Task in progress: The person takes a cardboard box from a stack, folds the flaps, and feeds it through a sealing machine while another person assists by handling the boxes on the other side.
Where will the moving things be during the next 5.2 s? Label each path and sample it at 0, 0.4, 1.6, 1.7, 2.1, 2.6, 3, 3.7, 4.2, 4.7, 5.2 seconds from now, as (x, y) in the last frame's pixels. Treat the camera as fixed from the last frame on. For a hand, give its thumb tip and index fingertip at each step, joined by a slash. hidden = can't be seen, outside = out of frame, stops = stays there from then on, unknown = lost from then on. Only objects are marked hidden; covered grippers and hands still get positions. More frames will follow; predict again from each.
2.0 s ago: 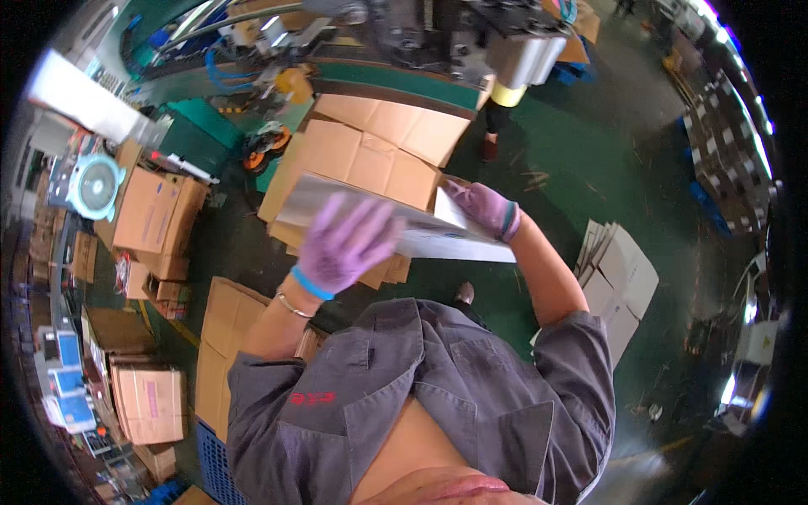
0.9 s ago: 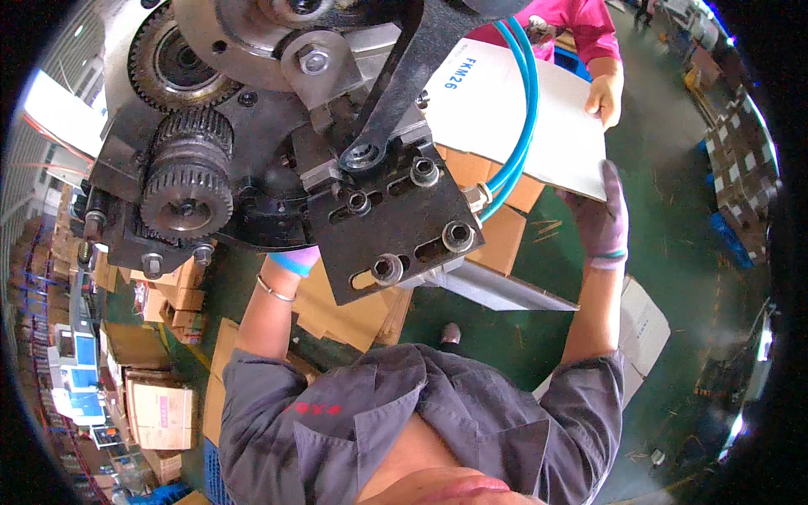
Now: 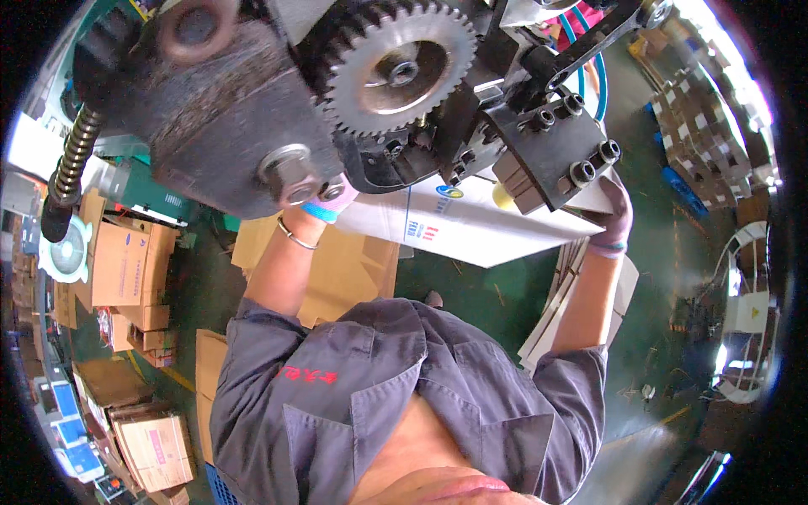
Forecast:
white printed cardboard box: (448, 221) (449, 209) (429, 181) (427, 187) (586, 277) (579, 313) (597, 297) stops
white printed cardboard box: (341, 271) (341, 271) (341, 271) (341, 271) (341, 271) (341, 271) (314, 235) (297, 320) (390, 305) (504, 228) (547, 217)
left hand: (351, 162)/(347, 142) (369, 153)/(371, 123) (324, 186)/(314, 169) (324, 191)/(318, 179) (523, 314)/(520, 286) (388, 316)/(370, 318) (358, 311)/(358, 316) (337, 333)/(328, 306) (343, 277)/(342, 252) (377, 182)/(356, 148) (337, 173)/(319, 141)
right hand: (607, 181)/(592, 157) (596, 187)/(591, 168) (567, 242)/(563, 229) (560, 249)/(560, 238) (666, 344)/(671, 339) (531, 346)/(530, 336) (503, 346)/(504, 333) (473, 305)/(471, 285) (477, 309)/(471, 285) (607, 181)/(564, 169) (602, 142)/(587, 125)

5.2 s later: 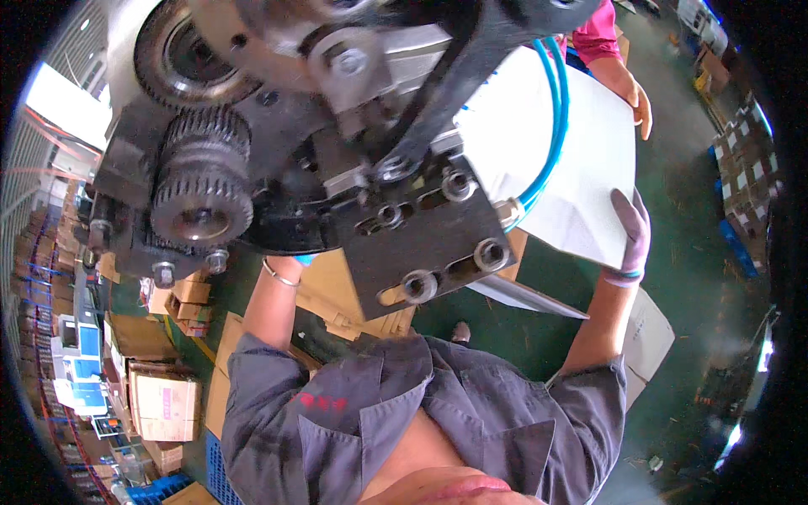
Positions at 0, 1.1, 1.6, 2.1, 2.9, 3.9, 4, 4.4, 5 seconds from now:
white printed cardboard box: (492, 288) (425, 267) (450, 265) (506, 273) (599, 314) (621, 365) stops
white printed cardboard box: hidden hidden hidden hidden (564, 302) (539, 349) (487, 336) (360, 345) (404, 265)
left hand: (332, 207)/(321, 176) (358, 189)/(359, 163) (379, 243)/(373, 216) (374, 226)/(378, 223) (563, 387)/(570, 379) (432, 332)/(440, 318) (373, 315)/(378, 302) (322, 356)/(329, 349) (375, 267)/(377, 235)
right hand: (619, 195)/(608, 172) (594, 263)/(594, 237) (651, 285)/(651, 260) (643, 326)/(648, 307) (657, 299)/(655, 289) (667, 339)/(684, 319) (626, 316)/(602, 298) (393, 304)/(399, 296) (545, 334)/(550, 317)

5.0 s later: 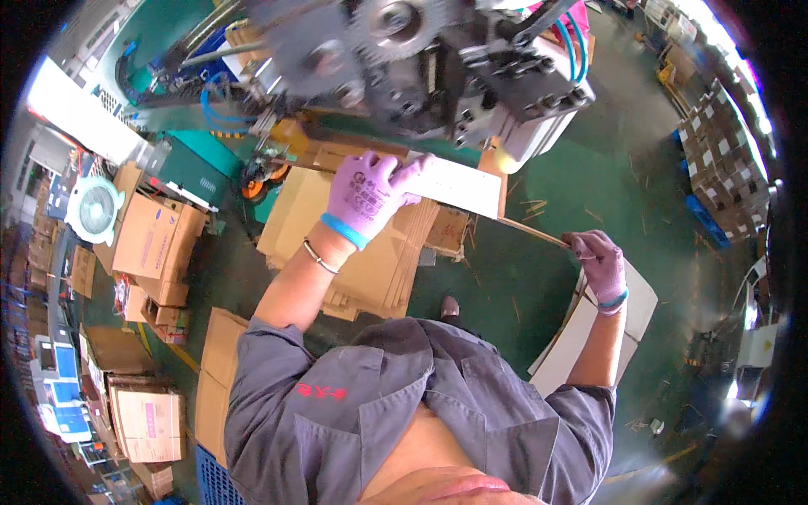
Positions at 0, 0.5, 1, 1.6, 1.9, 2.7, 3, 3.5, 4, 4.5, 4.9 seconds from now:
white printed cardboard box: (442, 196) (480, 246) (475, 242) (470, 220) (467, 217) (450, 190) (479, 229) (622, 348) (616, 323) stops
white printed cardboard box: (353, 252) (353, 252) (353, 252) (353, 252) (353, 252) (353, 252) (353, 252) (353, 252) (353, 252) (288, 227) (294, 242)
left hand: (412, 201)/(418, 166) (375, 162)/(374, 138) (361, 146)/(360, 124) (377, 143)/(381, 123) (394, 137)/(399, 113) (352, 182)/(340, 168) (405, 224)/(394, 207) (516, 324)/(523, 297) (369, 296)/(358, 313) (361, 299)/(364, 303) (325, 287)/(319, 263)
right hand: (572, 248)/(572, 235) (622, 136)/(591, 123) (612, 153)/(605, 135) (597, 191)/(602, 163) (590, 191)/(591, 164) (590, 222)/(585, 210) (618, 278)/(624, 271) (621, 383)/(622, 380) (532, 349)/(531, 343) (459, 335)/(460, 315) (465, 268)/(461, 255)

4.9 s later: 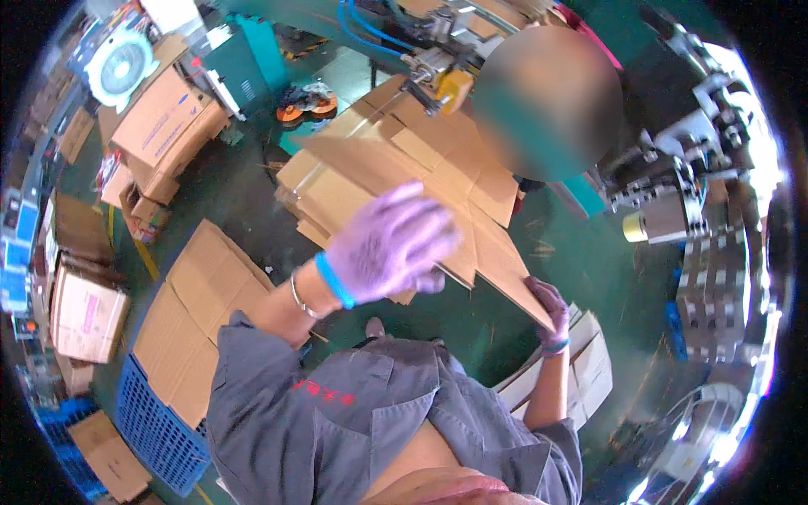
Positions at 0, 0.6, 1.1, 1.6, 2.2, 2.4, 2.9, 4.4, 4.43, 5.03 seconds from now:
white printed cardboard box: (436, 215) (491, 249) (605, 247) (591, 246) (560, 221) (559, 225) (549, 221) (589, 344) (588, 337) (585, 387)
white printed cardboard box: hidden hidden hidden hidden hidden hidden hidden (608, 307) (611, 298) (641, 239)
left hand: (435, 275)/(448, 249) (452, 231)/(467, 204) (537, 174)/(534, 139) (512, 151)/(520, 128) (520, 149)/(527, 113) (526, 149)/(541, 120) (515, 138)/(523, 118) (600, 371)/(611, 371) (600, 371)/(609, 369) (631, 230)/(622, 226)
right hand: (532, 298)/(529, 283) (523, 316)/(526, 294) (676, 240)/(649, 213) (671, 258)/(667, 239) (650, 270)/(662, 253) (638, 265)/(650, 248) (645, 259)/(642, 248) (650, 323)/(645, 318) (646, 319)/(643, 316) (565, 306)/(579, 292)

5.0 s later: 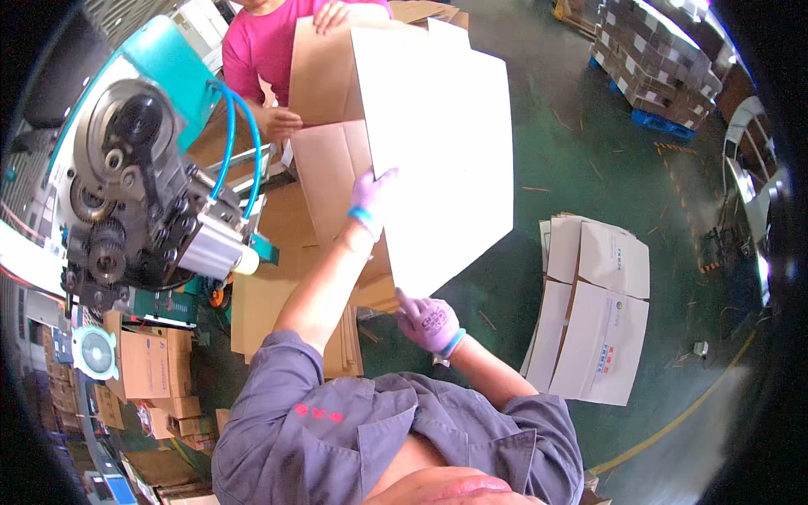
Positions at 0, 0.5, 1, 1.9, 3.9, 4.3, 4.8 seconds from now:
white printed cardboard box: (429, 164) (350, 306) (322, 312) (373, 288) (349, 264) (344, 268) (362, 248)
left hand: (398, 177)/(398, 179) (253, 347)/(230, 330) (262, 350)/(258, 328) (225, 271)/(214, 250) (233, 258)/(223, 224) (234, 251)/(226, 226) (268, 293)/(243, 278)
right hand: (412, 305)/(416, 280) (410, 262)/(409, 268) (318, 349)/(311, 314) (380, 137)/(375, 128) (385, 203)/(382, 186) (390, 196)/(393, 178) (505, 224)/(510, 200)

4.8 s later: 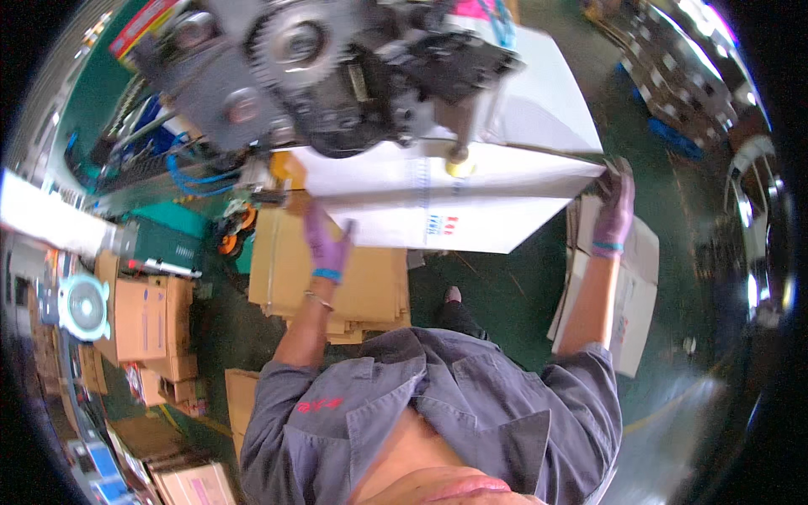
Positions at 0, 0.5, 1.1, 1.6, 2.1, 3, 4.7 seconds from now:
white printed cardboard box: (442, 189) (525, 224) (602, 272) stops
white printed cardboard box: (347, 278) (347, 278) (347, 278) (315, 256) (275, 290) (373, 248) (402, 201)
left hand: (350, 220)/(321, 199) (435, 245)/(407, 230) (434, 299)/(413, 298) (385, 312)/(380, 322) (392, 335)/(388, 323) (339, 270)/(337, 230) (328, 174)/(325, 144)
right hand: (620, 176)/(614, 162) (667, 249)/(657, 243) (548, 336)/(547, 335) (533, 316)/(530, 310) (409, 277)/(396, 266) (473, 263)/(465, 245) (556, 109)/(542, 102)

